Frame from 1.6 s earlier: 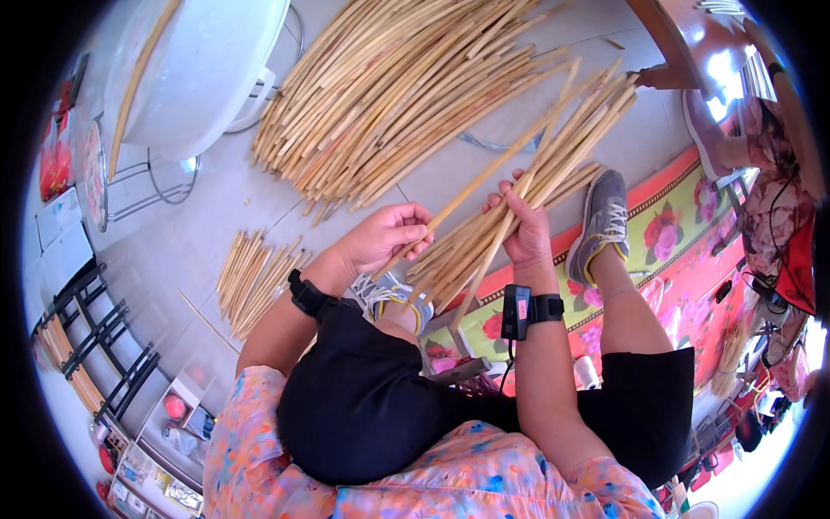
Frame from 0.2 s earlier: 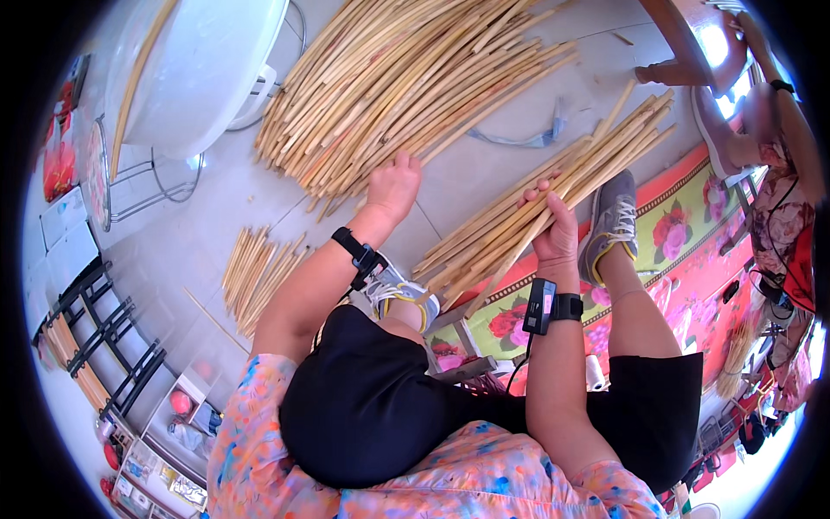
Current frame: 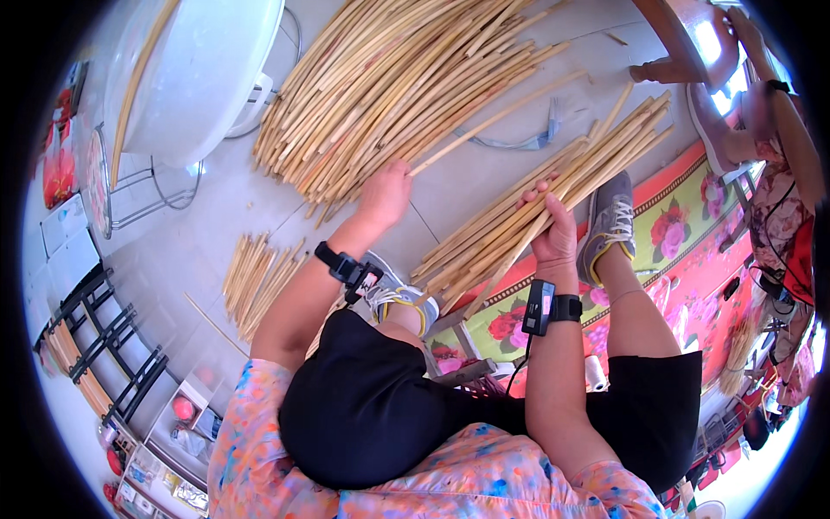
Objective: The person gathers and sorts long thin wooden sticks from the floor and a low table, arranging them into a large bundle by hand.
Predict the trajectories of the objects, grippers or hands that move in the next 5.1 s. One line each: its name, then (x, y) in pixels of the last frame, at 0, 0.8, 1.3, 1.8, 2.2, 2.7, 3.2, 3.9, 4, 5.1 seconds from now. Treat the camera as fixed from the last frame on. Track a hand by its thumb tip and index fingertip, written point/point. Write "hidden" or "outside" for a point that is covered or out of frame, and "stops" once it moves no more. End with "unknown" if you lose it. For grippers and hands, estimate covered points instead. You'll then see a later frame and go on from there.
bundle of long wooden sticks: (551, 201) (561, 203) (584, 213) (583, 212) (546, 189) (557, 198) (562, 203) (565, 200) (562, 198) (582, 201)
thin wooden stick: (480, 128) (500, 144) (505, 178) (498, 179) (529, 199) hidden hidden hidden hidden hidden
red-speckled wooden stick: hidden hidden hidden hidden hidden hidden (452, 152) (467, 146) (468, 159) (495, 174)
thin wooden stick: hidden hidden hidden hidden hidden hidden (471, 170) (471, 167) (474, 164) (499, 174)
left hand: (404, 176)/(406, 175) (430, 213)/(432, 211) (433, 228)/(431, 222) (436, 225)/(436, 217) (464, 251)/(472, 245) (423, 180)/(421, 162) (428, 206)/(417, 188) (434, 197)/(428, 185) (441, 206)/(433, 193) (438, 216)/(444, 201)
right hand: (548, 196)/(553, 175) (555, 194)/(563, 176) (589, 201)/(596, 184) (587, 200)/(593, 183) (536, 196)/(531, 181) (558, 198)/(555, 175) (568, 197)/(568, 175) (567, 195)/(564, 177) (565, 195)/(562, 178) (588, 200)/(584, 176)

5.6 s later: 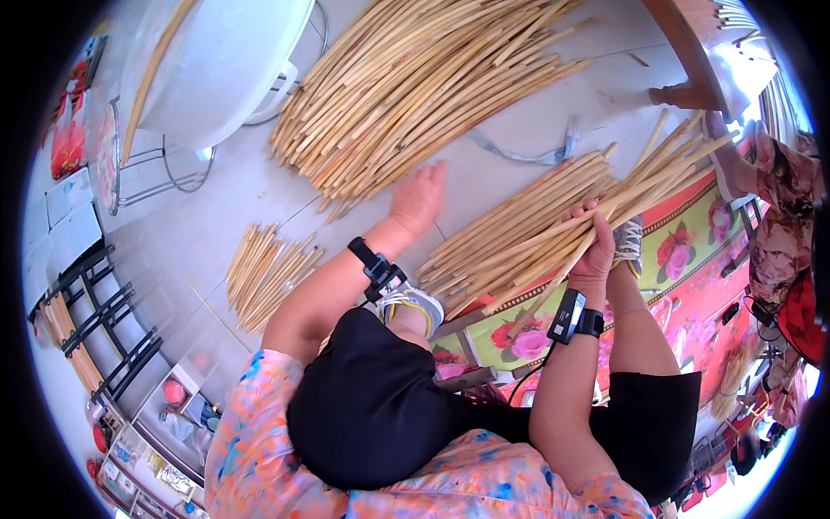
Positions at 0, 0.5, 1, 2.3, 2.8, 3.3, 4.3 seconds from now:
bundle of long wooden sticks: (594, 215) (591, 216) (588, 217) (584, 217) (584, 214) (582, 210) (572, 197)
thin wooden stick: hidden hidden (487, 127) (502, 173) stops
wooden stick with reddish streak: hidden hidden hidden (470, 132) (456, 78) (429, 21) (497, 117)
left hand: (440, 185)/(441, 168) (410, 168)/(409, 165) (429, 195)/(442, 198) (422, 168)/(422, 165) (407, 199)/(423, 200) (398, 206)/(410, 202) (375, 208)/(374, 192)

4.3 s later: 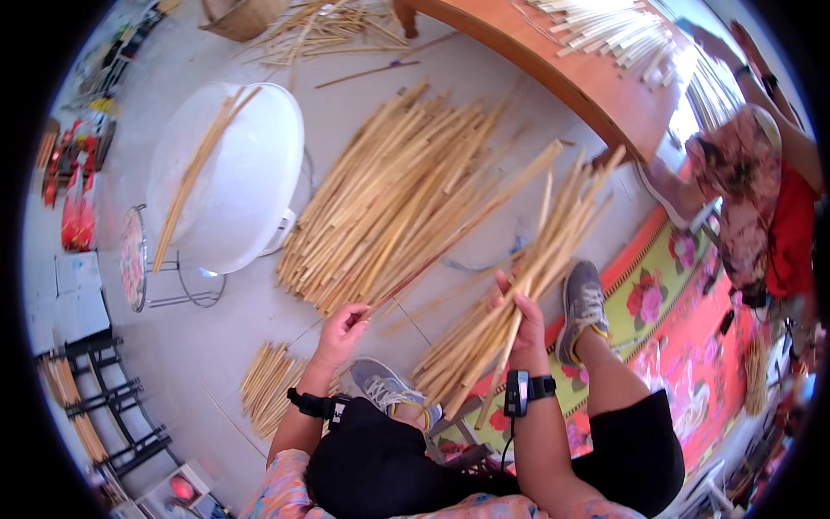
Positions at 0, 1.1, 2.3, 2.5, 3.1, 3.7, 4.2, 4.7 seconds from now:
bundle of long wooden sticks: (521, 288) (530, 296) (552, 291) (548, 290) (550, 278) (541, 290) (555, 289) (557, 290)
wooden stick with reddish streak: (454, 237) (512, 275) (416, 270) (410, 266) (361, 168) hidden hidden hidden
left hand: (368, 324)/(366, 311) (464, 301)/(460, 303) (410, 268)/(424, 266) (405, 264)/(421, 257) (361, 167)/(371, 166) (406, 301)/(405, 291) (415, 310)/(412, 305) (422, 326)/(420, 323)
right hand: (517, 295)/(514, 276) (531, 294)/(527, 262) (555, 291)/(556, 253) (549, 290)/(550, 251) (533, 294)/(538, 258) (535, 286)/(540, 260) (553, 281)/(556, 257) (560, 275)/(562, 263)

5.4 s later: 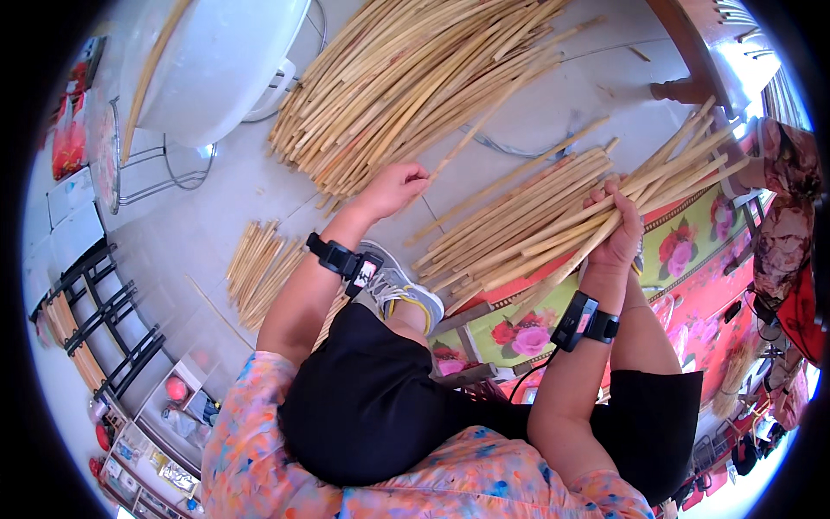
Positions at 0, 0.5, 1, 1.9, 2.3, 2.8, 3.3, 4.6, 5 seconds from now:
bundle of long wooden sticks: (610, 208) (612, 208) (618, 210) (567, 209) (578, 217) (565, 203) (565, 212) (602, 220) (592, 216)
thin wooden stick: (473, 131) (484, 154) (513, 173) (555, 201) hidden hidden hidden hidden hidden
left hand: (426, 185)/(428, 182) (437, 200)/(440, 201) (448, 213)/(440, 206) (499, 256)/(498, 245) (464, 210)/(458, 200) (482, 250)/(486, 240) (447, 170)/(436, 166) (434, 181)/(427, 171) (429, 183)/(432, 184)
right hand: (617, 193)/(620, 174) (620, 197)/(622, 175) (625, 197)/(629, 177) (554, 212)/(552, 187) (577, 216)/(580, 188) (551, 206)/(553, 192) (564, 214)/(562, 188) (612, 215)/(613, 192) (601, 210)/(603, 188)

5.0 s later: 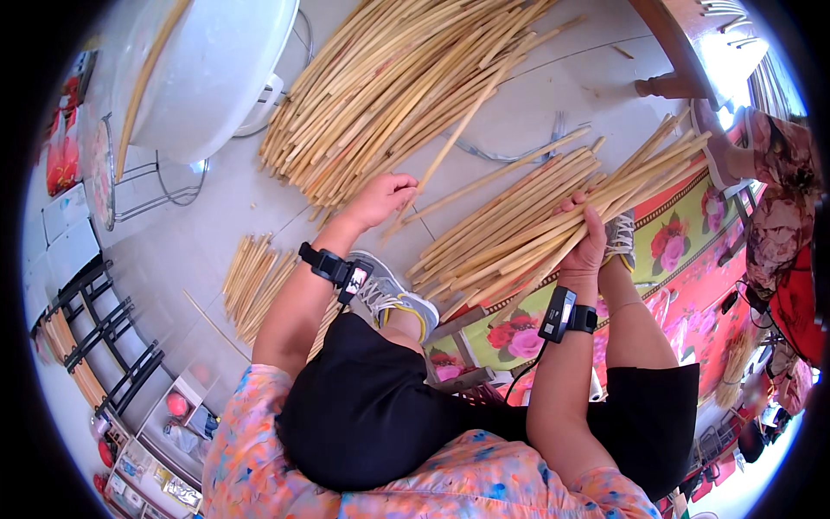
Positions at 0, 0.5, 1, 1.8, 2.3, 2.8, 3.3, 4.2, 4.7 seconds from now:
bundle of long wooden sticks: (578, 215) (573, 209) (563, 207) (559, 211) (527, 209) (503, 183) (507, 182) (482, 185) (484, 167)
thin wooden stick: (456, 134) (525, 170) hidden hidden hidden hidden hidden hidden hidden
left hand: (416, 192)/(419, 193) (454, 226)/(460, 229) (475, 251)/(472, 248) (464, 219)/(468, 209) (513, 255)/(512, 189) (466, 216)/(476, 183) (466, 207)/(477, 181) (474, 208)/(477, 189) (470, 201)/(470, 182)
right hand: (587, 209)/(588, 187) (570, 205)/(570, 185) (555, 205)/(557, 186) (561, 211)/(563, 190) (527, 200)/(523, 185) (510, 189)/(504, 171) (511, 194)/(506, 174) (489, 194)/(480, 182) (475, 201)/(479, 181)

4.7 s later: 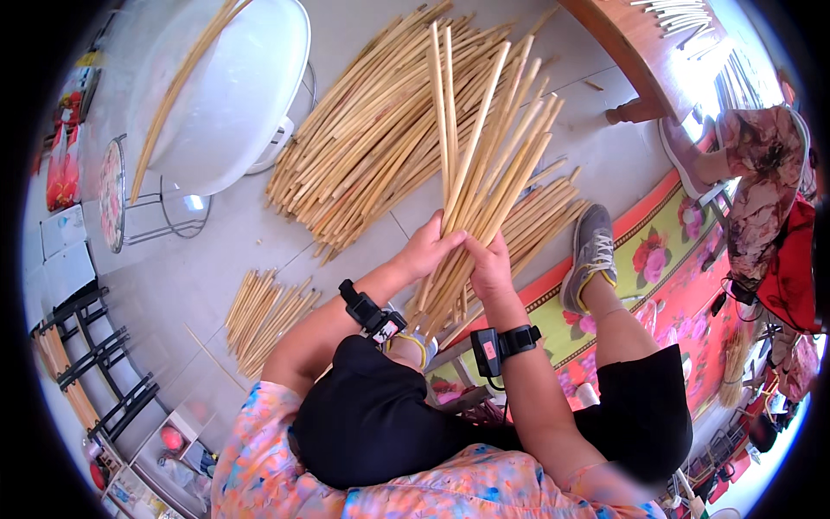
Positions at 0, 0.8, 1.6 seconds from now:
bundle of long wooden sticks: (473, 201) (311, 149) outside
left hand: (463, 232)/(462, 216) (390, 267)/(339, 178) (350, 429)/(321, 400)
right hand: (467, 232)/(470, 214) (309, 241)/(315, 167) outside/(207, 489)

